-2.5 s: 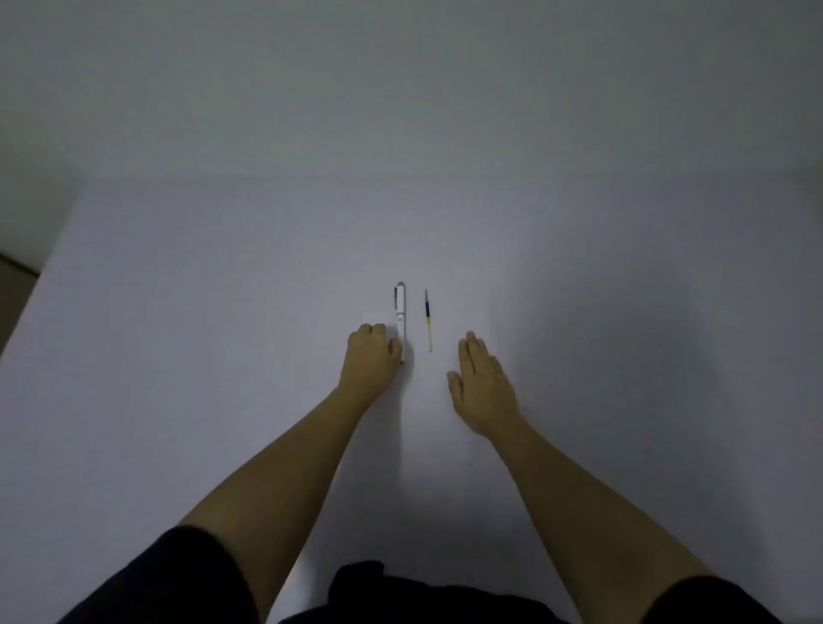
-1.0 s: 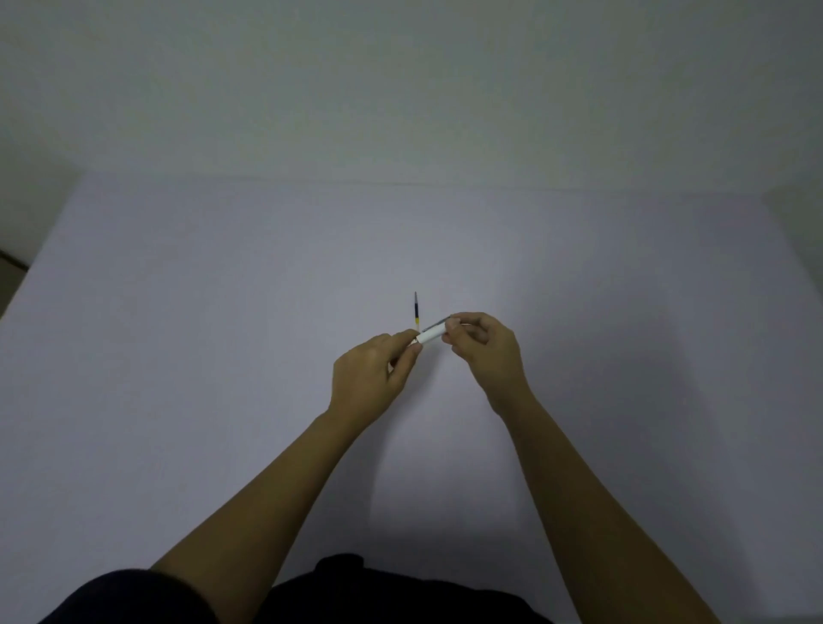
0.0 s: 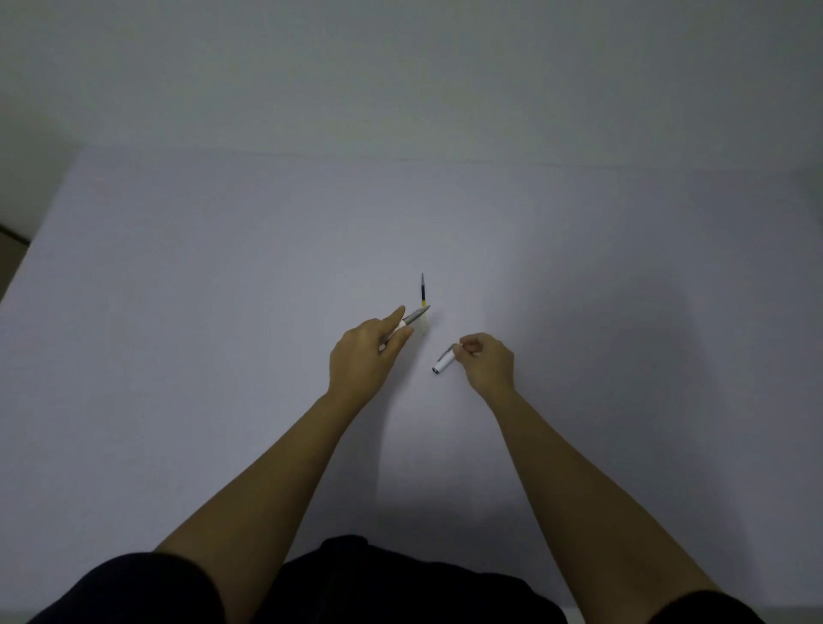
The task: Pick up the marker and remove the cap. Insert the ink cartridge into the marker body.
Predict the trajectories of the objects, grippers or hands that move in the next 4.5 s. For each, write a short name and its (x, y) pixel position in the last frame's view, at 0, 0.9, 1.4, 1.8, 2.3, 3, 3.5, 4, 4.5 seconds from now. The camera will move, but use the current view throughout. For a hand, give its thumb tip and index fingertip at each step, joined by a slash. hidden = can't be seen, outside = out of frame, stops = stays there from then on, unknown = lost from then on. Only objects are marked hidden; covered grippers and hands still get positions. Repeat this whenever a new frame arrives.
white marker barrel: (392, 335) (403, 329) (412, 333) stops
silver marker tip section: (415, 315) (440, 325) (451, 323) stops
left hand: (406, 326)/(401, 305) (412, 332)/(415, 316) (407, 332)/(397, 349) (413, 340)/(391, 343) stops
right hand: (458, 346)/(463, 344) (436, 317)/(437, 331) (441, 332)/(436, 309) (445, 330)/(439, 315) (446, 332)/(442, 317) (445, 309)/(453, 325) (441, 324)/(440, 308) (444, 315)/(449, 313) (447, 308)/(454, 322)

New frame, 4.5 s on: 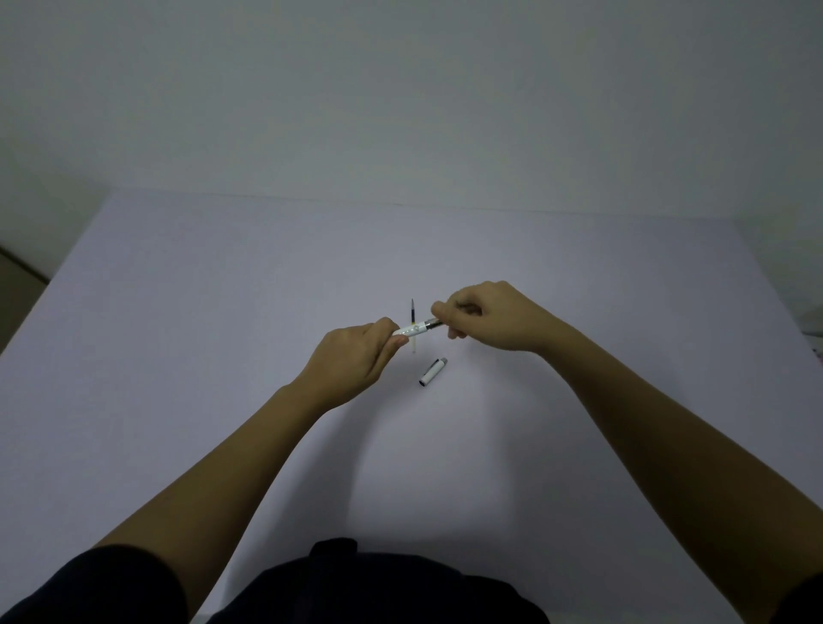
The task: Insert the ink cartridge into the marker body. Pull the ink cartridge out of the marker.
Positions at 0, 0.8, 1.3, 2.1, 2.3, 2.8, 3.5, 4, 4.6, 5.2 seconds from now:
white marker barrel: (405, 332) (399, 323) (403, 316) (388, 313) (390, 315) (391, 317) (395, 315) (378, 315) (378, 289) (374, 286)
silver marker tip section: (438, 322) (432, 307) (430, 292) (453, 289) (453, 360) (439, 378) stops
white ink cartridge with black tip: hidden hidden hidden (408, 289) (409, 291) (408, 294) (413, 292) (426, 272) (424, 322) (422, 323)
left hand: (402, 332)/(386, 341) (397, 327)/(387, 340) (400, 320)/(399, 338) (376, 319)/(386, 341) (378, 320)/(387, 342) (381, 320)/(388, 341) (386, 319)/(392, 340) (369, 319)/(377, 337) (369, 294)/(379, 307) (364, 292)/(374, 305)
right hand: (431, 311)/(437, 325) (433, 306)/(436, 300) (432, 281)/(430, 262) (457, 291)/(462, 284) (446, 355)/(454, 354) (443, 371)/(451, 372) (425, 297)/(418, 294) (442, 256)/(441, 256) (423, 308)/(430, 310) (415, 300)/(422, 301)

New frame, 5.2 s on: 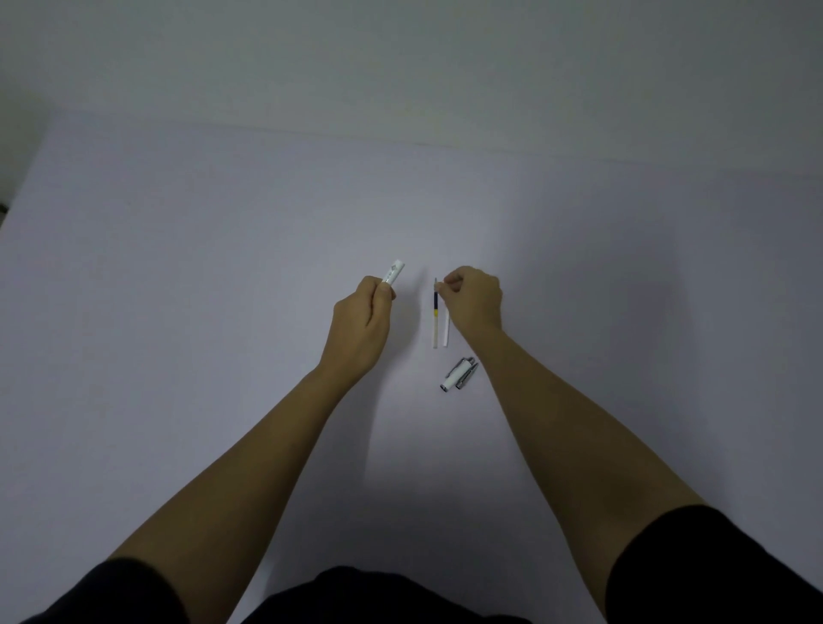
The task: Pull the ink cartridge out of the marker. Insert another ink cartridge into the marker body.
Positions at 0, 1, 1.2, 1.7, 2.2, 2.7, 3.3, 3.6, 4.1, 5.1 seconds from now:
white marker barrel: (391, 275) (402, 294) (411, 296) (431, 293) (434, 269) (425, 274) (422, 311) (421, 314) (426, 309) (431, 328)
silver marker tip section: (467, 376) (467, 376) (467, 376) (467, 376) (467, 376) (471, 381) (511, 270) (501, 257) (482, 265) (472, 321)
clear ink cartridge with black and yellow bands: (436, 313) (464, 241) (464, 245) (457, 274) (462, 248) (448, 254) (447, 294) (447, 299) (452, 294) hidden
left hand: (378, 283)/(391, 299) (389, 299)/(399, 318) (398, 301)/(408, 320) (417, 299)/(426, 316) (420, 279)/(432, 298) (412, 283)/(422, 302) (409, 316)/(417, 333) (409, 319)/(417, 334) (414, 312)/(422, 327) (422, 330)/(421, 337)
right hand: (441, 283)/(450, 282) (475, 221)/(481, 214) (476, 223)/(480, 215) (460, 260)/(457, 258) (481, 360)/(485, 359) (474, 377)/(485, 375) (514, 265)/(522, 262) (507, 253)/(516, 246) (489, 261)/(492, 252) (464, 300)/(477, 314)

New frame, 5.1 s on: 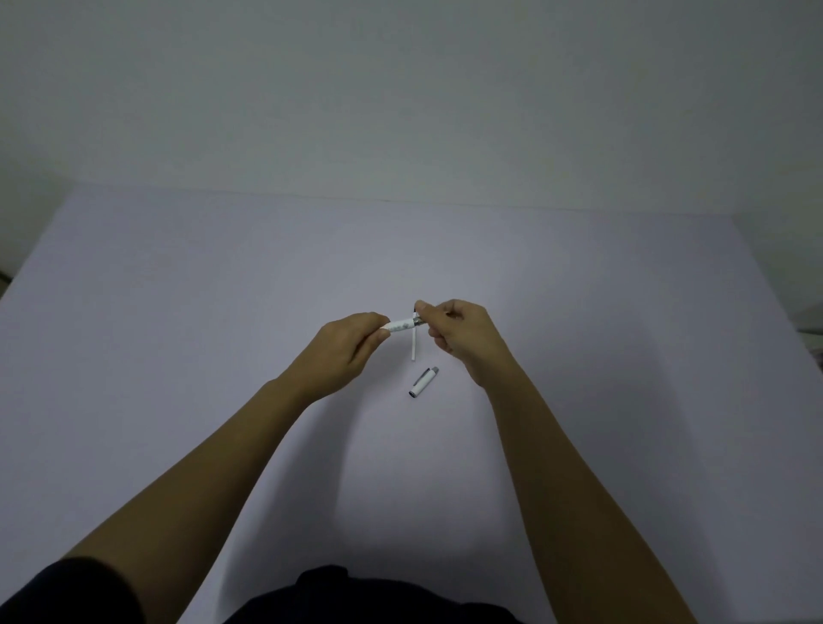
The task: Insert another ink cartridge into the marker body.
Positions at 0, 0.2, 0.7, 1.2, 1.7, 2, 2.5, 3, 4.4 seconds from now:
white marker barrel: (392, 327) (388, 324) (388, 327) (388, 326) (390, 325) (393, 327) (394, 328) (398, 329) (365, 325)
silver marker tip section: (424, 319) (421, 317) (425, 321) (426, 321) (431, 321) (431, 321) (434, 325) (433, 325) (397, 309)
left hand: (384, 327)/(385, 336) (379, 324)/(376, 340) (378, 328)/(374, 341) (379, 327)/(376, 338) (382, 326)/(380, 337) (386, 327)/(382, 338) (386, 329)/(382, 340) (390, 331)/(383, 342) (357, 327)/(357, 339)
right hand: (417, 302)/(428, 314) (417, 310)/(416, 311) (419, 305)/(423, 319) (428, 309)/(428, 315) (422, 322)/(424, 314) (428, 315)/(428, 313) (431, 321)/(436, 326) (436, 310)/(436, 324) (424, 369)/(441, 370)

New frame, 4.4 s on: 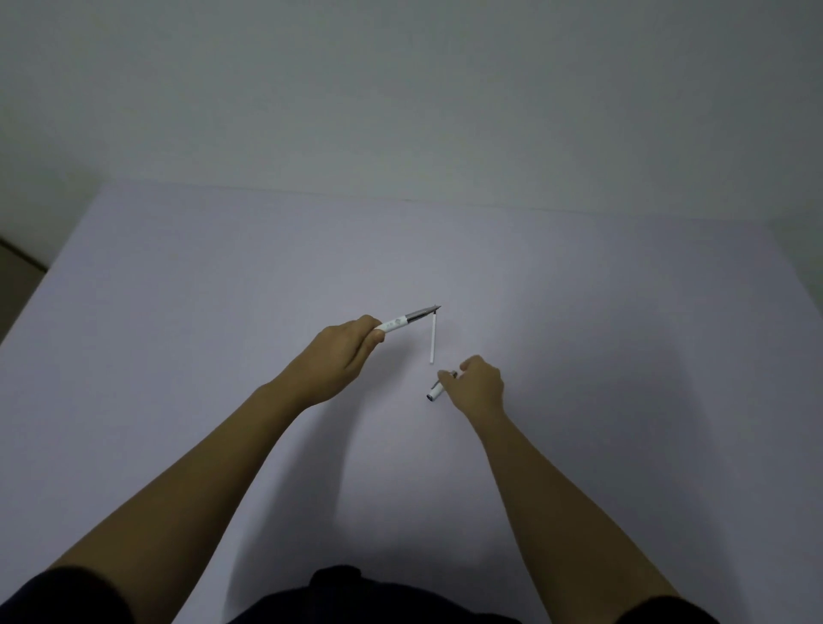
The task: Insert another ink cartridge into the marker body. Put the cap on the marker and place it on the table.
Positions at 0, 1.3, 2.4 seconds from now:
white marker barrel: (387, 327) (410, 326) (403, 336)
white marker cap with clip: (441, 386) (450, 308) (405, 311)
left hand: (380, 329)/(378, 341) (403, 329)/(399, 341) (407, 341)/(397, 326)
right hand: (443, 373)/(460, 374) (457, 302)/(465, 295) (449, 356)/(460, 331)

